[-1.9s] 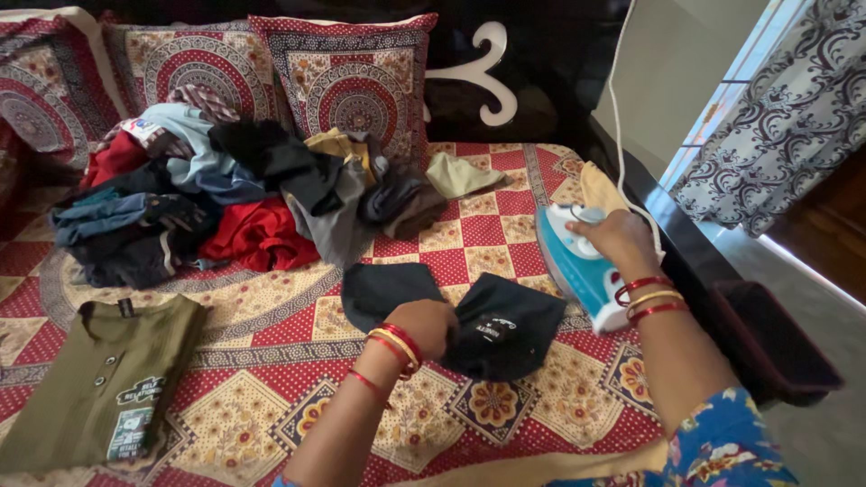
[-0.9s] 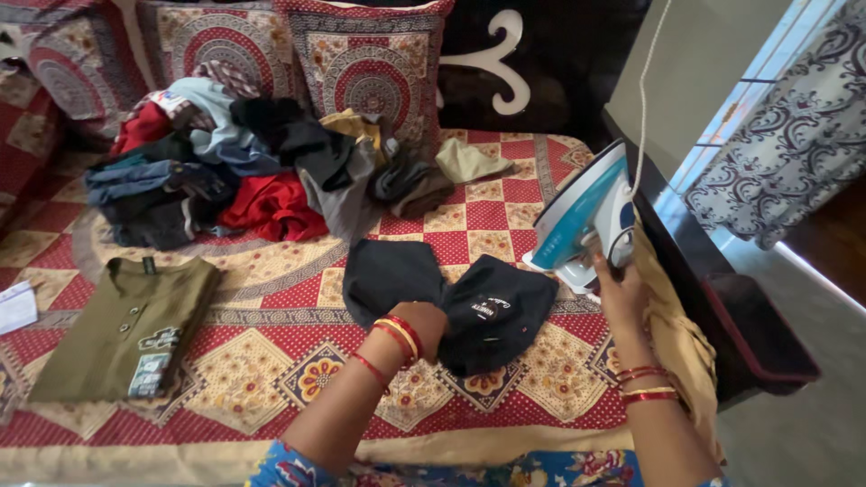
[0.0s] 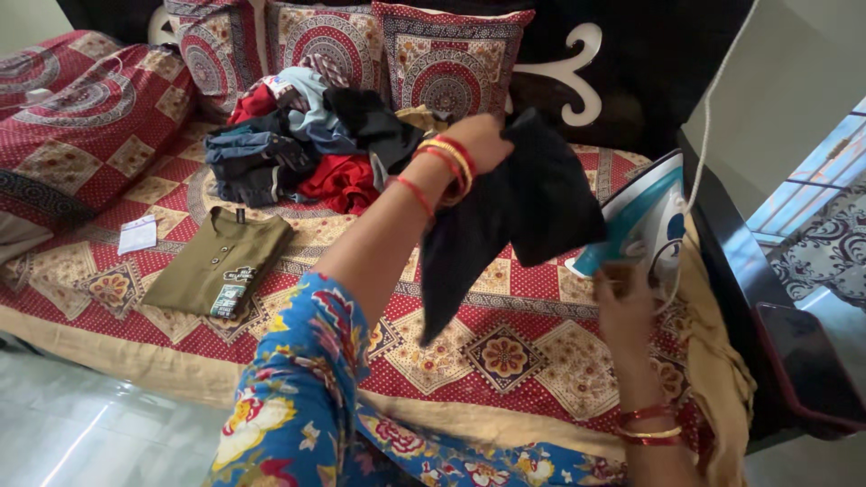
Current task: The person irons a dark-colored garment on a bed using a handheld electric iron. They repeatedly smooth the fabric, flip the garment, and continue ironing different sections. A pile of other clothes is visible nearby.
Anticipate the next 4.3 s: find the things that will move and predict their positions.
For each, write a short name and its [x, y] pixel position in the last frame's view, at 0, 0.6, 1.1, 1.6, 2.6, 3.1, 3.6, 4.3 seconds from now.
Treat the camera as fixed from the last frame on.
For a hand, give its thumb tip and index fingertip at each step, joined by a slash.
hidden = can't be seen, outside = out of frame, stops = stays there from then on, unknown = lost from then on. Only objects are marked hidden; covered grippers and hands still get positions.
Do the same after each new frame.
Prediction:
dark navy shorts: [503, 210] [533, 216] [499, 288] [501, 290] [503, 282] [504, 275] [503, 277] [499, 271]
left hand: [509, 146]/[495, 143] [493, 145]/[488, 133] [445, 281]/[418, 245] [457, 288]/[442, 269] [522, 351]/[504, 287] [535, 348]/[518, 291] [539, 341]/[532, 299] [549, 283]/[542, 279]
right hand: [600, 275]/[606, 271] [610, 276]/[574, 277] [567, 316]/[572, 294] [565, 335]/[564, 319] [565, 319]/[562, 301] [569, 341]/[562, 311] [590, 348]/[587, 341] [652, 279]/[681, 276]

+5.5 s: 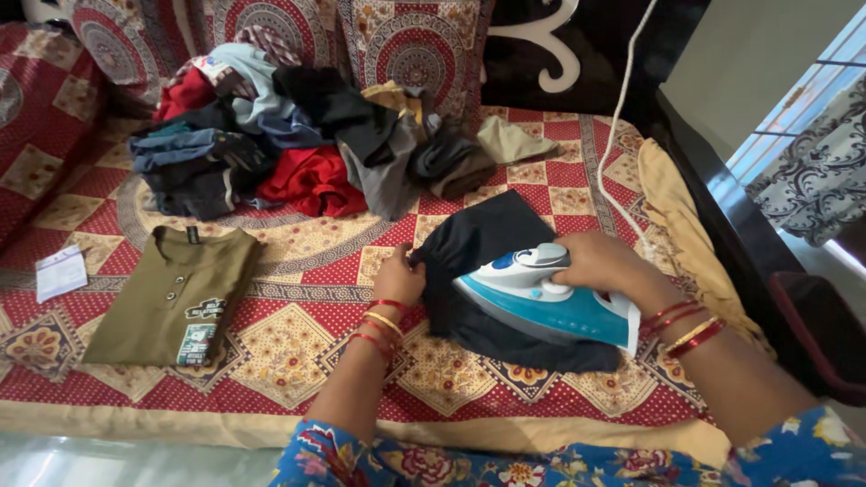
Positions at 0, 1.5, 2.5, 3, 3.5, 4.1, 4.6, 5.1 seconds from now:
teal and white electric iron: [548, 298] [548, 290] [541, 292] [520, 235] [552, 257] [541, 228] [541, 221] [511, 252]
dark navy shorts: [494, 277] [489, 297] [493, 294] [497, 291] [500, 290] [507, 287] [508, 289] [489, 290]
left hand: [420, 264]/[410, 246] [420, 255]/[410, 244] [471, 282]/[452, 247] [476, 291]/[449, 252] [479, 294]/[452, 255] [479, 292]/[458, 254] [480, 294]/[456, 255] [438, 251]/[424, 233]
right hand: [558, 285]/[549, 263] [558, 269]/[563, 250] [551, 264]/[562, 250] [529, 205]/[543, 195] [549, 226]/[567, 206] [543, 198]/[558, 192] [542, 189]/[557, 179] [522, 225]/[531, 215]

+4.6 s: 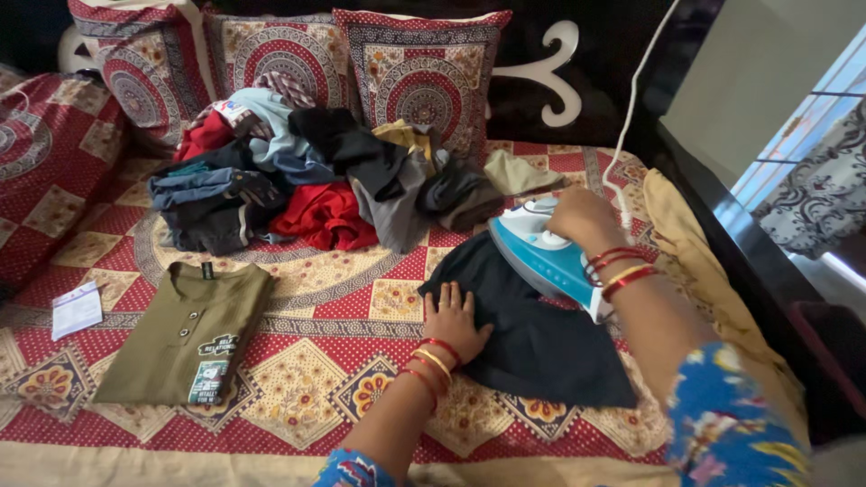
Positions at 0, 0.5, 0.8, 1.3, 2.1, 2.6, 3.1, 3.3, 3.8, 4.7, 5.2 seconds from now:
teal and white electric iron: [552, 256] [523, 286] [512, 283] [572, 347] [611, 391] [551, 324] [516, 269] [535, 300] [614, 377] [549, 295] [536, 266]
dark navy shorts: [521, 325] [503, 326] [504, 336] [490, 310] [503, 305] [506, 334] [506, 331] [509, 340] [514, 308] [510, 332] [516, 324]
left hand: [492, 329]/[467, 289] [450, 286]/[436, 267] [427, 278]/[418, 260] [427, 281]/[423, 265] [482, 324]/[476, 295] [493, 336]/[470, 293] [494, 334]/[469, 293] [493, 318]/[475, 285] [511, 332]/[476, 291] [503, 345]/[491, 315] [498, 339]/[493, 313]
right hand: [553, 224]/[567, 214] [533, 260]/[543, 250] [520, 252]/[528, 242] [574, 318]/[571, 300] [614, 362]/[614, 339] [562, 299]/[571, 283] [523, 241]/[531, 233] [540, 272]/[550, 262] [635, 347]/[636, 332] [555, 268]/[567, 253] [548, 233]/[555, 227]

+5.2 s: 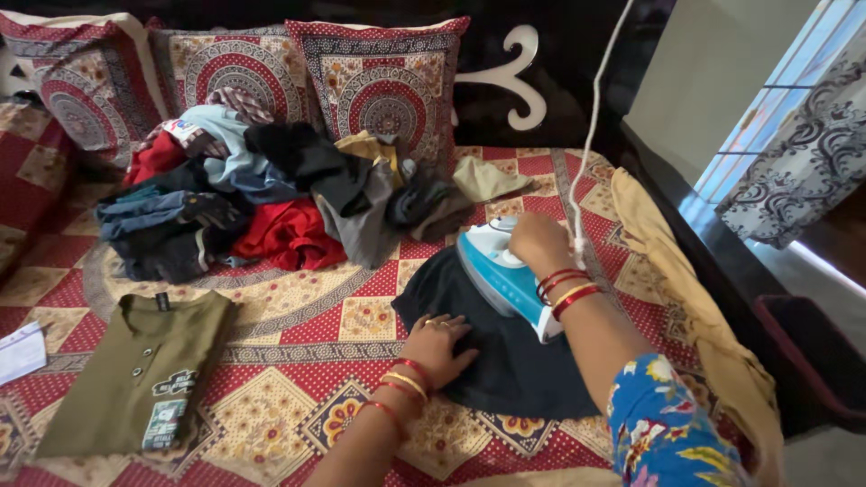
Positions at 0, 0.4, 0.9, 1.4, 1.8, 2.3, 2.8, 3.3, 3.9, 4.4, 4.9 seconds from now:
teal and white electric iron: [507, 276] [577, 298] [511, 297] [499, 267] [533, 343] [553, 385] [585, 374] [503, 291] [607, 273] [620, 275] [620, 275]
dark navy shorts: [490, 338] [496, 331] [493, 351] [490, 342] [476, 341] [476, 320] [481, 328] [487, 341] [502, 331] [489, 331] [494, 339]
left hand: [472, 355]/[466, 328] [467, 346]/[462, 325] [463, 336]/[434, 301] [459, 336]/[431, 303] [434, 306]/[420, 289] [447, 318]/[433, 297] [453, 330]/[433, 298] [463, 339]/[434, 299] [453, 325]/[429, 297] [414, 306]/[400, 282] [411, 310]/[414, 290]
right hand: [517, 242]/[524, 235] [577, 269]/[599, 259] [518, 273]/[529, 261] [501, 238]/[511, 226] [530, 316]/[537, 300] [561, 360]/[554, 341] [592, 351]/[602, 331] [483, 262]/[513, 261] [594, 238]/[624, 240] [498, 246]/[493, 236] [501, 242]/[493, 236]

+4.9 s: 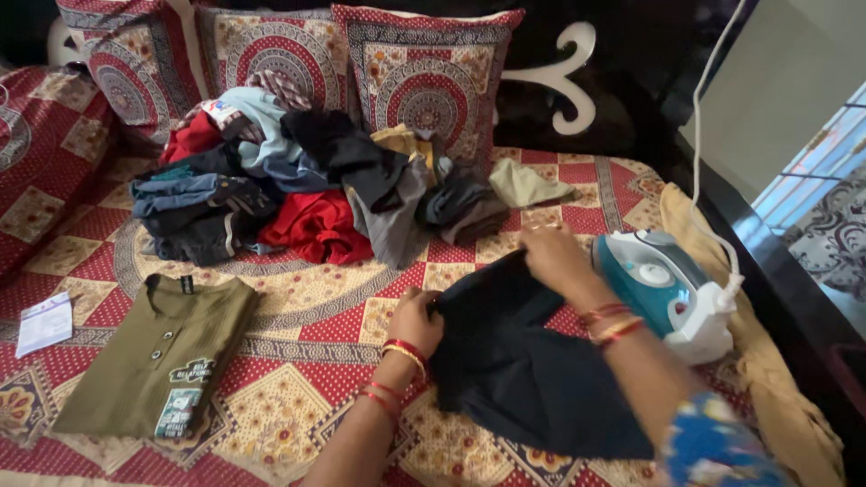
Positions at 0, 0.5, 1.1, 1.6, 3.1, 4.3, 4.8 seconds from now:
dark navy shorts: [517, 352] [546, 388] [547, 400] [563, 373] [502, 345] [595, 335] [596, 330]
left hand: [433, 313]/[437, 292] [453, 377]/[466, 367] [464, 427]/[473, 386] [484, 370]/[488, 339] [441, 326]/[425, 312] [546, 317]/[580, 311] [589, 263]/[574, 245]
right hand: [533, 251]/[525, 243] [620, 412]/[619, 397] [611, 459]/[614, 443] [645, 415]/[644, 389] [545, 334]/[558, 301] [650, 289]/[662, 265] [623, 300]/[653, 281]

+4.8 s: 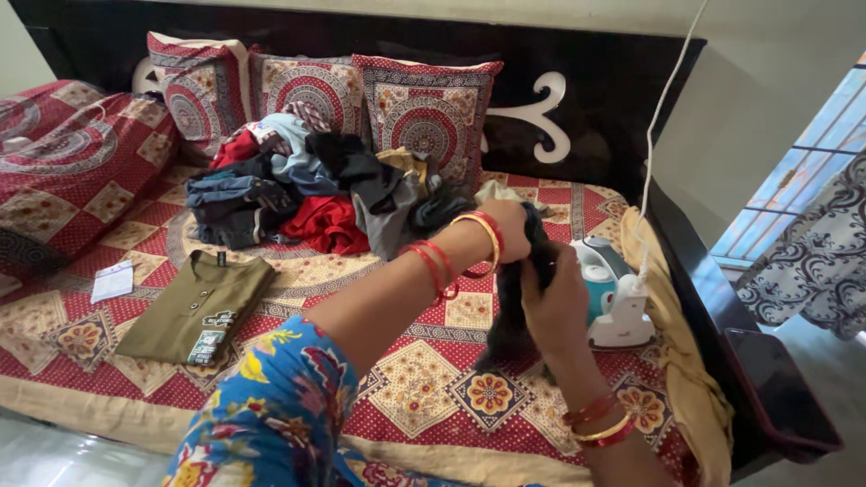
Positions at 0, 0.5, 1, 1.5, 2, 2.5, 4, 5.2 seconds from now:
dark navy shorts: [517, 291] [500, 288] [501, 257] [478, 284] [472, 316] [475, 320] stops
left hand: [518, 245]/[512, 235] [538, 231]/[512, 222] [498, 195]/[484, 199] [427, 267]/[425, 252] [405, 314]/[388, 299] [476, 309]/[483, 295] [478, 328]/[467, 300] [482, 330]/[467, 300]
right hand: [524, 259]/[545, 247] [517, 273]/[529, 258] [478, 330]/[507, 311] [548, 331]/[546, 327] [560, 371]/[544, 361] [494, 306]/[484, 285] [542, 325]/[554, 321] [534, 321]/[550, 316]

